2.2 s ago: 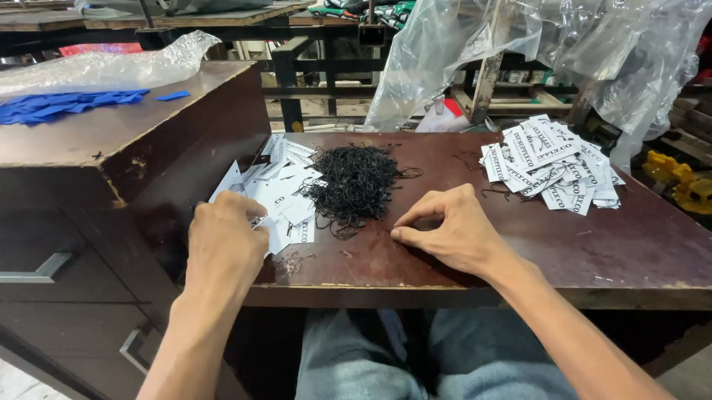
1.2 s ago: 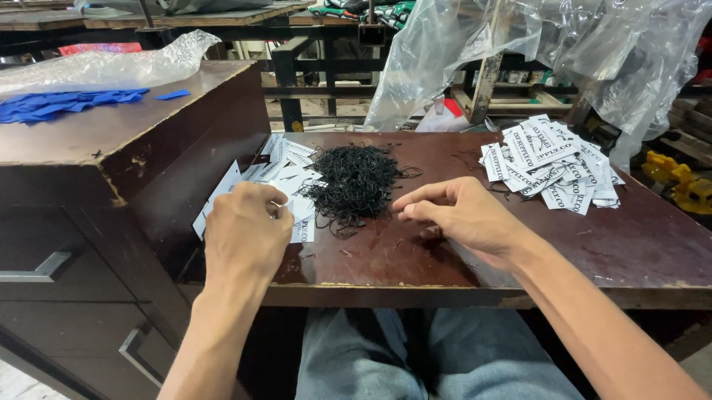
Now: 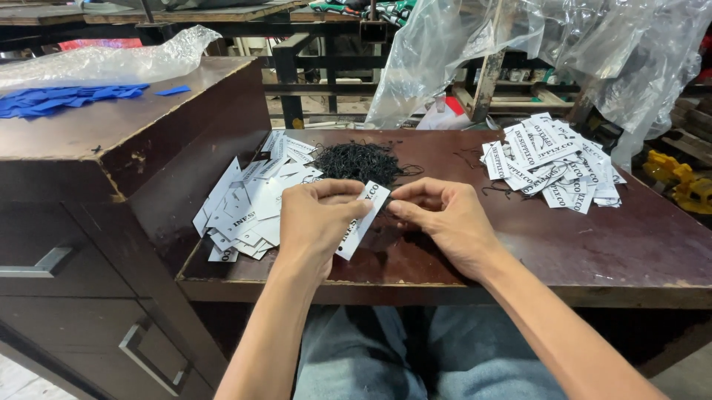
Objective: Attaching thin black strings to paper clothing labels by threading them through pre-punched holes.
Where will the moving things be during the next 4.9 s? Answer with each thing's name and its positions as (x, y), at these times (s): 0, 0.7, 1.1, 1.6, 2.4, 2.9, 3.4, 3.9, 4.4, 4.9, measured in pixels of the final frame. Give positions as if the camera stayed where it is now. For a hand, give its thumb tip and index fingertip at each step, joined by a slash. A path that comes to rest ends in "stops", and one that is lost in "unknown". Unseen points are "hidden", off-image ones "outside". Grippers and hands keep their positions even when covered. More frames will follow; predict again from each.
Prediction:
white printed clothing label: (363, 220) (365, 189) (363, 171) (368, 181) (369, 183) (364, 183) (365, 180) (380, 171) (417, 195) (447, 191)
left hand: (369, 205)/(361, 185) (376, 202)/(347, 186) (376, 191)/(348, 179) (378, 208)/(362, 188) (384, 202)/(361, 187) (388, 206)/(363, 191) (377, 215)/(368, 193) (383, 207)/(386, 186) (404, 212)/(408, 200) (364, 218)/(372, 189)
right hand: (390, 208)/(391, 194) (390, 213)/(391, 195) (387, 215)/(393, 186) (389, 213)/(396, 184) (395, 212)/(403, 185) (396, 211)/(399, 186) (383, 213)/(384, 201) (392, 210)/(387, 205) (426, 175)/(423, 176) (458, 172)/(458, 170)

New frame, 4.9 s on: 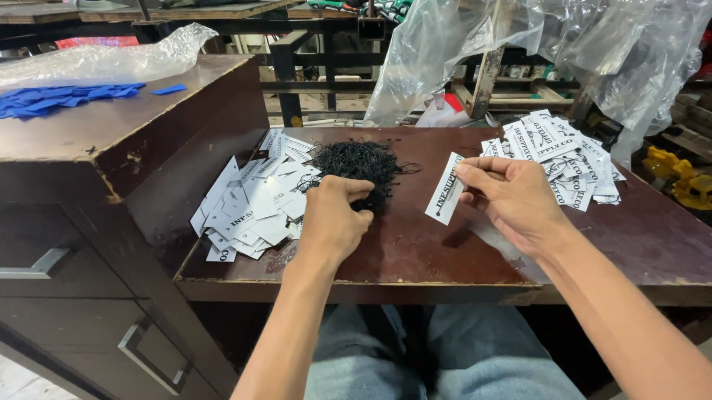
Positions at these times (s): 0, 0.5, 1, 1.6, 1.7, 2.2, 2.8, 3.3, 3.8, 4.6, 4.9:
white printed clothing label: (447, 189) (454, 191) (462, 177) (468, 191) (467, 190) (467, 188) (471, 185) (465, 186) (446, 173) (430, 184) (438, 186)
thin black string: hidden (406, 208) (417, 197) (411, 198) (409, 197) hidden hidden (453, 230) (465, 206) (489, 159) (484, 186)
left hand: (363, 216)/(372, 187) (325, 199)/(333, 187) (381, 208)/(387, 194) (343, 173)/(340, 173) (330, 173)/(331, 171) (349, 197)/(357, 171) (357, 191)/(360, 184) (412, 188)/(418, 183) (425, 202)/(424, 189) (398, 191)/(403, 189) (402, 195)/(408, 194)
right hand: (458, 169)/(459, 168) (469, 171)/(466, 172) (482, 157)/(475, 158) (485, 176)/(479, 175) (485, 176)/(480, 173) (481, 171)/(478, 174) (486, 172)/(485, 174) (481, 171)/(479, 174) (471, 163)/(468, 164) (523, 142)/(519, 138) (512, 171)/(512, 171)

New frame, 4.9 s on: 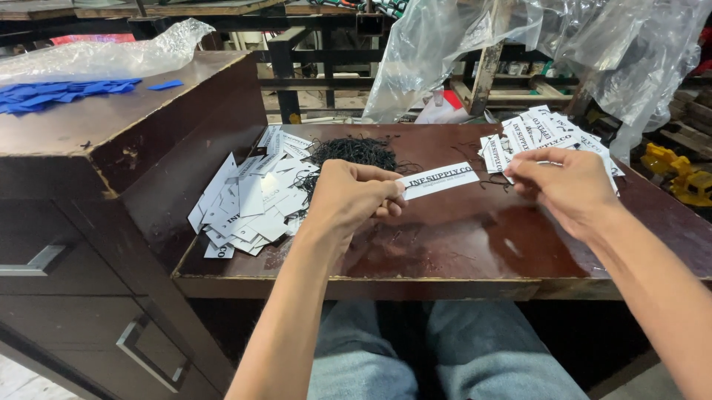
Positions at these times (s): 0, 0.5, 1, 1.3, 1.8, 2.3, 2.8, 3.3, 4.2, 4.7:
white printed clothing label: (437, 180) (442, 177) (527, 130) (507, 150) (493, 154) stops
thin black string: (484, 181) (448, 177) hidden hidden hidden hidden hidden hidden hidden hidden
tangled pile of black strings: (350, 169) (350, 169) (350, 169) (350, 169) (350, 169) (348, 172) (357, 171) (351, 170) (367, 173) (367, 173)
left hand: (401, 190)/(407, 189) (406, 187)/(411, 188) (400, 196)/(400, 201) (387, 200)/(388, 198) (238, 193)/(245, 184) (364, 198)/(368, 185) (264, 171)/(269, 159) (256, 198)/(247, 178) (253, 199)/(245, 190) (238, 198)/(253, 173)
right hand: (512, 167)/(512, 167) (476, 171)/(469, 170) (541, 136)/(548, 140) (543, 140)/(549, 143) (491, 159)/(491, 160) (412, 175)/(409, 166) (403, 173)/(398, 169) (361, 201)/(355, 195) (438, 162)/(430, 172) (488, 134)/(492, 155)

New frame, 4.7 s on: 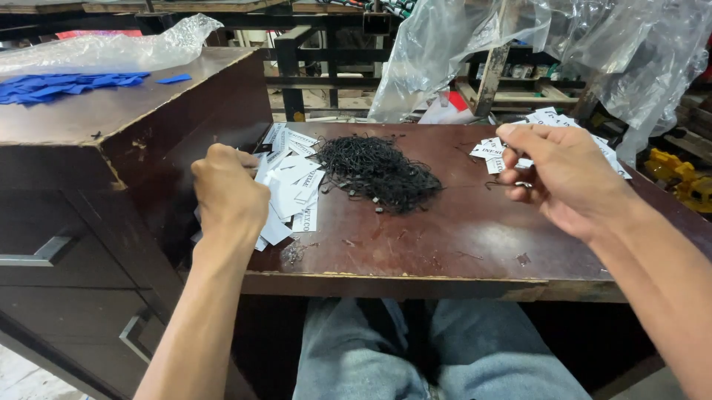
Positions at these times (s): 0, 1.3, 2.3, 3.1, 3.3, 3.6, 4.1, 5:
white printed clothing label: (261, 172) (415, 204) (424, 198) (465, 214) (489, 219) (484, 223) (487, 219) (464, 206)
thin black string: hidden (430, 221) (429, 224) (440, 217) (442, 215) (446, 213) (464, 220) (502, 234)
left hand: (244, 192)/(259, 168) (431, 196)/(416, 179) (435, 201)/(424, 184) (410, 206)/(410, 195) (369, 175)/(378, 175) (318, 165)/(334, 164) (386, 205)/(390, 191) (369, 171)/(399, 166)
right hand: (497, 132)/(501, 152) (426, 185)/(421, 198) (428, 182)/(415, 191) (476, 190)/(467, 195) (493, 191)/(492, 204) (492, 195)/(486, 202) (497, 194)/(493, 201) (485, 182)/(476, 189)

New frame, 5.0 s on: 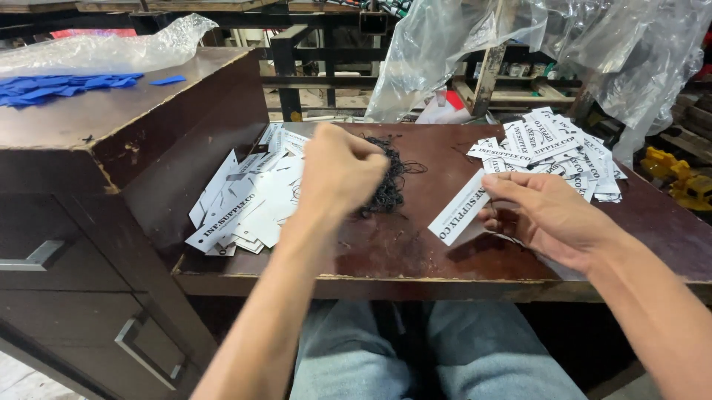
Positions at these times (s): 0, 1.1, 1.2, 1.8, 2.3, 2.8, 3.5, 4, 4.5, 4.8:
white printed clothing label: (461, 208) (440, 220) (442, 219) (440, 199) (428, 185) (420, 176) (394, 169) (388, 169) (406, 174) (441, 149)
thin black string: (498, 236) (486, 237) (487, 237) (452, 208) (430, 175) (435, 172) (439, 176) (440, 186) hidden hidden
left hand: (365, 172)/(395, 167) (428, 195)/(422, 181) (426, 193)/(422, 181) (412, 180)/(408, 179) (395, 170)/(391, 172) (387, 168)/(389, 167) (362, 162)/(364, 163) (358, 161)/(356, 155) (376, 159)/(374, 149) (379, 156)/(377, 153)
right hand: (482, 184)/(473, 190) (434, 189)/(426, 178) (430, 182)/(419, 173) (431, 170)/(428, 171) (449, 171)/(447, 171) (466, 179)/(460, 179) (487, 190)/(480, 189) (492, 208)/(486, 204) (435, 191)/(430, 196) (477, 177)/(463, 182)

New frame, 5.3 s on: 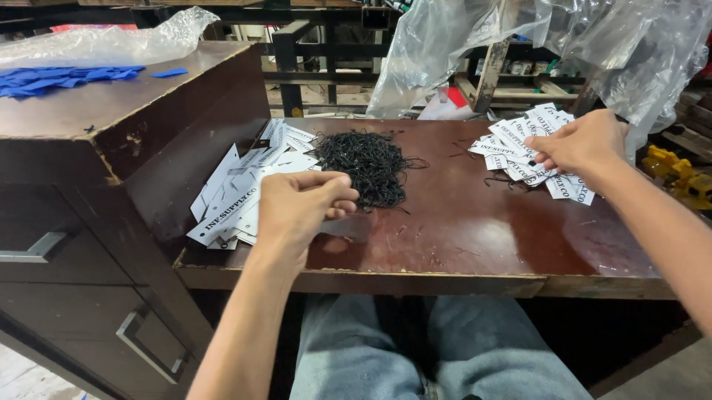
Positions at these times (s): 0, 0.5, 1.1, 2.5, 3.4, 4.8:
white printed clothing label: hidden hidden hidden (275, 142) (378, 191) (419, 209)
thin black string: hidden hidden hidden hidden (457, 208) (439, 200)
left hand: (353, 181)/(353, 180) (254, 191)/(251, 175) (272, 179)/(263, 168) (264, 160)/(266, 155) (391, 176)/(392, 159) (420, 180)/(414, 174)
right hand: (525, 142)/(542, 151) (411, 202)/(412, 197) (407, 213)/(403, 207) (488, 146)/(484, 147) (435, 171)/(433, 163) (423, 166)/(419, 173)

